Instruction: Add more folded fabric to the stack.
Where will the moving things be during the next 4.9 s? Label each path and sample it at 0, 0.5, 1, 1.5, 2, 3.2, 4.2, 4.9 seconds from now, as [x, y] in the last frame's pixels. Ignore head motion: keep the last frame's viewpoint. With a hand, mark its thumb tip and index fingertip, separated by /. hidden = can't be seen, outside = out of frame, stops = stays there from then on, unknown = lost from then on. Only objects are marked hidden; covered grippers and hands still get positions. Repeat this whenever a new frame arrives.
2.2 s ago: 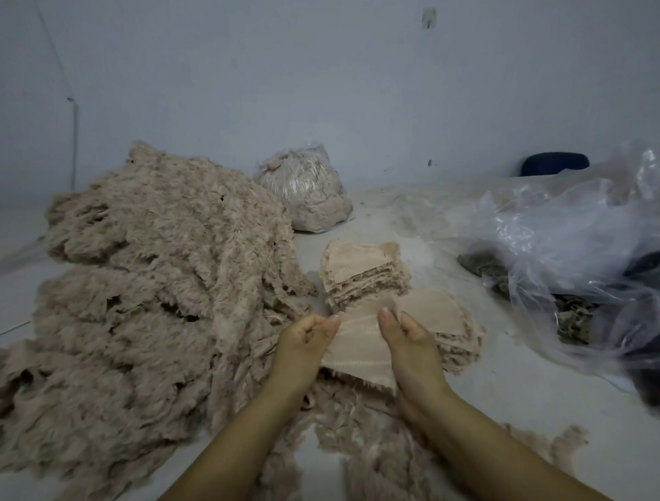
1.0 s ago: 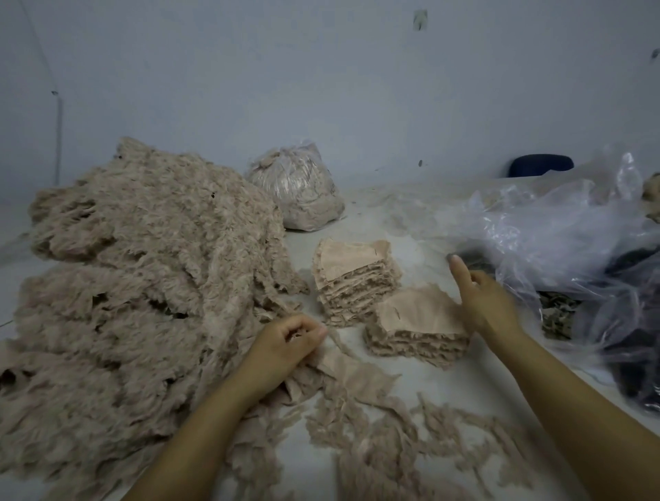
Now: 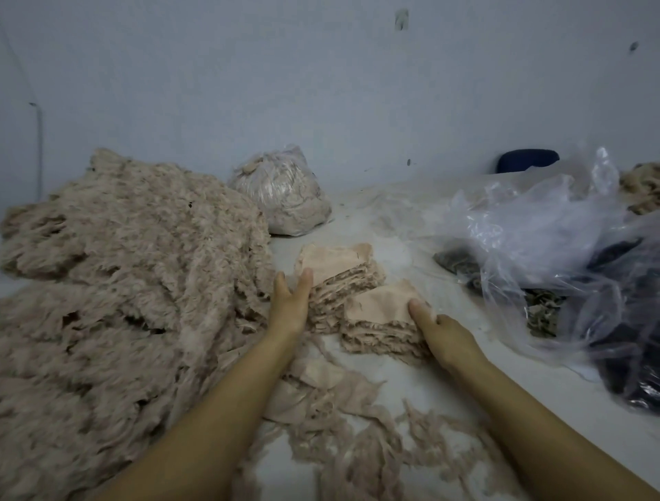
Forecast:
beige fabric piece: [382, 305] [381, 281] stops
beige fabric piece: hidden hidden hidden [267, 382] [301, 364] [313, 361] [302, 313] [332, 328]
shorter stack of beige fabric pieces: [384, 322] [381, 293] [364, 293] stops
taller stack of beige fabric pieces: [336, 279] [356, 257] [336, 256] stops
beige furry fabric sheet: [211, 305] [211, 305] [207, 303] [201, 300] [200, 296] [209, 294] stops
left hand: [308, 268]/[286, 265] [335, 254]/[326, 259] [285, 383]/[301, 365] [265, 379]/[274, 349] [283, 322]/[282, 334] [310, 317]/[310, 326] [310, 304]/[317, 314] [293, 297]/[299, 320]
right hand: [411, 299]/[425, 322] [400, 282]/[405, 303] [348, 396]/[351, 405] [288, 390]/[303, 388] [315, 314]/[320, 342] [339, 317]/[335, 335] [328, 304]/[314, 332] [362, 295]/[361, 317]

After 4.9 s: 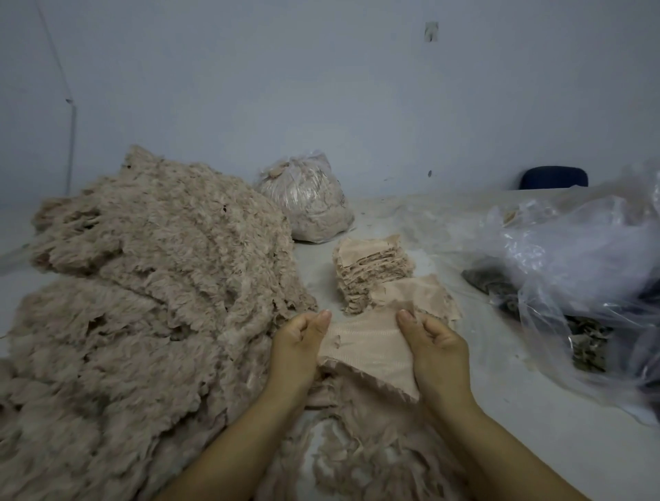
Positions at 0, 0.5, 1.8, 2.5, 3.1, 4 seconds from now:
beige fabric piece: [371, 348] [401, 296] [413, 299] stops
beige fabric piece: hidden hidden [335, 351] [360, 366] [360, 364] [379, 376]
left hand: [325, 310]/[329, 334] [322, 315]/[321, 338] [300, 363]/[307, 371] [340, 354]/[316, 371] [347, 365]/[331, 385] [372, 361]/[366, 336]
right hand: [398, 312]/[398, 337] [415, 263]/[421, 290] [346, 353]/[362, 372] [378, 328]/[368, 325] [335, 369]/[361, 314] [381, 313]/[385, 341]

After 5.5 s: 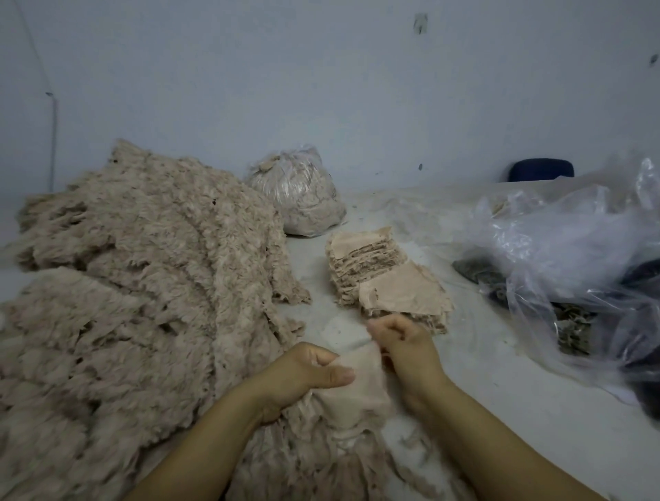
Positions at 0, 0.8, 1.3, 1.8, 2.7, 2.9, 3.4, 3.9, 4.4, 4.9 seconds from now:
beige fabric piece: [357, 384] [392, 279] [402, 285] stops
beige fabric piece: hidden hidden hidden hidden [360, 377] [338, 359] [358, 360] [382, 344] [355, 369] [348, 373]
left hand: [356, 376]/[354, 387] [320, 325]/[323, 338] [305, 313]/[324, 326] [313, 347]/[316, 340] [343, 356]/[351, 357] [327, 333]/[328, 343] [350, 319]/[355, 320] [352, 325]/[351, 336] [350, 332]/[342, 314] [336, 313]/[338, 331]
right hand: [361, 323]/[367, 335] [404, 243]/[404, 258] [329, 339]/[339, 353] [386, 313]/[385, 330] [380, 371]/[398, 377] [357, 345]/[376, 351] [367, 325]/[368, 330] [381, 309]/[379, 317] [353, 337]/[363, 342] [347, 333]/[357, 351]

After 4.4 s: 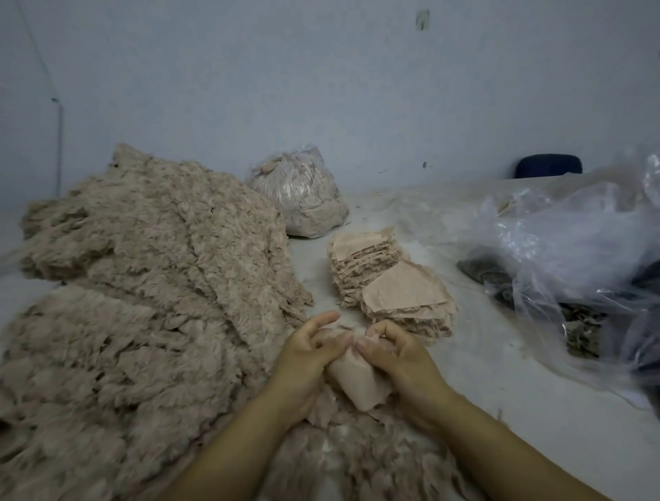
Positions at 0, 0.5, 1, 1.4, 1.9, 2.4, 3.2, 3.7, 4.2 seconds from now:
beige fabric piece: [357, 374] [350, 378] [350, 334] [361, 362] [398, 270] [409, 281] stops
beige fabric piece: hidden hidden hidden hidden hidden hidden [388, 342] [362, 349] [368, 362]
beige furry fabric sheet: [232, 300] [232, 300] [232, 300] [232, 300] [232, 300] [236, 295] [223, 290] [229, 289] [230, 290]
left hand: [352, 336]/[344, 317] [338, 316]/[340, 335] [342, 324]/[350, 322] [364, 345]/[359, 337] [370, 273]/[365, 270] [327, 370]/[331, 347] [279, 307]/[272, 333] [343, 350]/[335, 340] [350, 344]/[343, 327]
right hand: [355, 341]/[365, 346] [349, 337]/[359, 355] [359, 336]/[352, 323] [365, 325]/[361, 330] [416, 239]/[420, 265] [308, 388]/[321, 380] [405, 301]/[395, 299] [375, 321]/[377, 322] [374, 355]/[387, 352]

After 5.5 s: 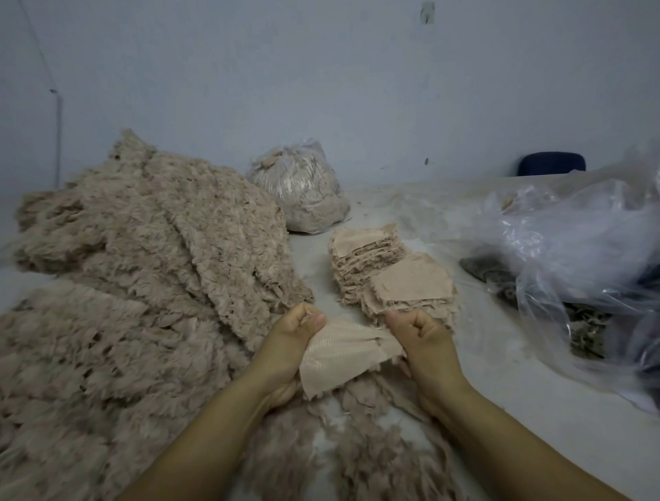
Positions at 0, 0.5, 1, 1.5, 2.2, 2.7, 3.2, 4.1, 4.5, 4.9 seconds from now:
beige fabric piece: [342, 353] [318, 359] [343, 351] [403, 343] [400, 284] [412, 276] stops
left hand: [323, 314]/[323, 324] [330, 310]/[329, 324] [325, 305]/[336, 320] [287, 304]/[296, 324] [379, 252]/[377, 267] [358, 309]/[355, 301] [324, 331]/[336, 327] [332, 343]/[325, 344] [301, 325]/[318, 311] [281, 326]/[292, 317]
right hand: [388, 308]/[396, 331] [376, 320]/[361, 334] [362, 326]/[338, 333] [396, 298]/[387, 290] [392, 266]/[393, 262] [406, 248]/[409, 247] [332, 369]/[345, 344] [359, 322]/[373, 341] [348, 332]/[356, 352] [350, 329]/[366, 351]

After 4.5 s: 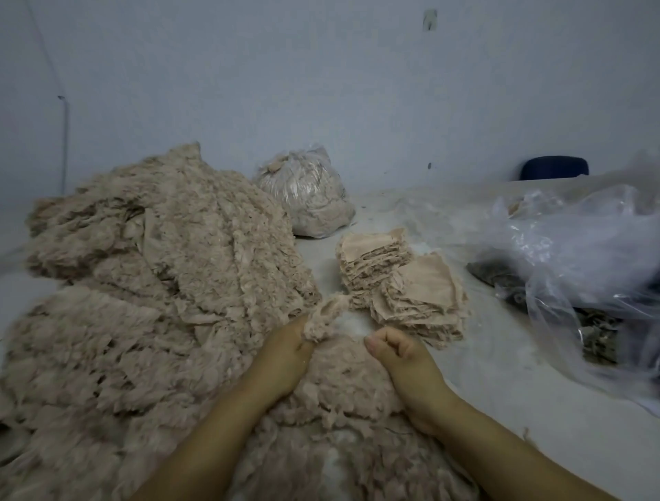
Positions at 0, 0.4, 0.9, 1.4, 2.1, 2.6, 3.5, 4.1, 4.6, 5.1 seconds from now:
beige fabric piece: hidden hidden [406, 358] [396, 314] [380, 374] [377, 383] [366, 337] [417, 281] [410, 278] [441, 256]
shorter stack of beige fabric pieces: [421, 304] [421, 304] [421, 304] [421, 304] [421, 304] [421, 304] [421, 304] [421, 304] [416, 290] [436, 263]
taller stack of beige fabric pieces: [372, 262] [372, 262] [372, 262] [372, 262] [372, 262] [372, 262] [372, 262] [372, 262] [381, 253] [408, 241]
left hand: [311, 330]/[328, 316] [291, 331]/[302, 322] [329, 330]/[324, 387] [310, 310]/[313, 327] [352, 317]/[359, 334] [367, 339]/[374, 353] [369, 317]/[371, 309] [387, 261]/[376, 274] [372, 246]/[351, 242] [402, 233]/[395, 236]
right hand: [359, 337]/[368, 357] [361, 334]/[379, 357] [416, 297]/[415, 303] [393, 321]/[398, 331] [387, 339]/[385, 328] [378, 330]/[377, 332] [389, 324]/[386, 329] [444, 246]/[453, 241] [402, 327]/[412, 280] [435, 295]/[446, 256]

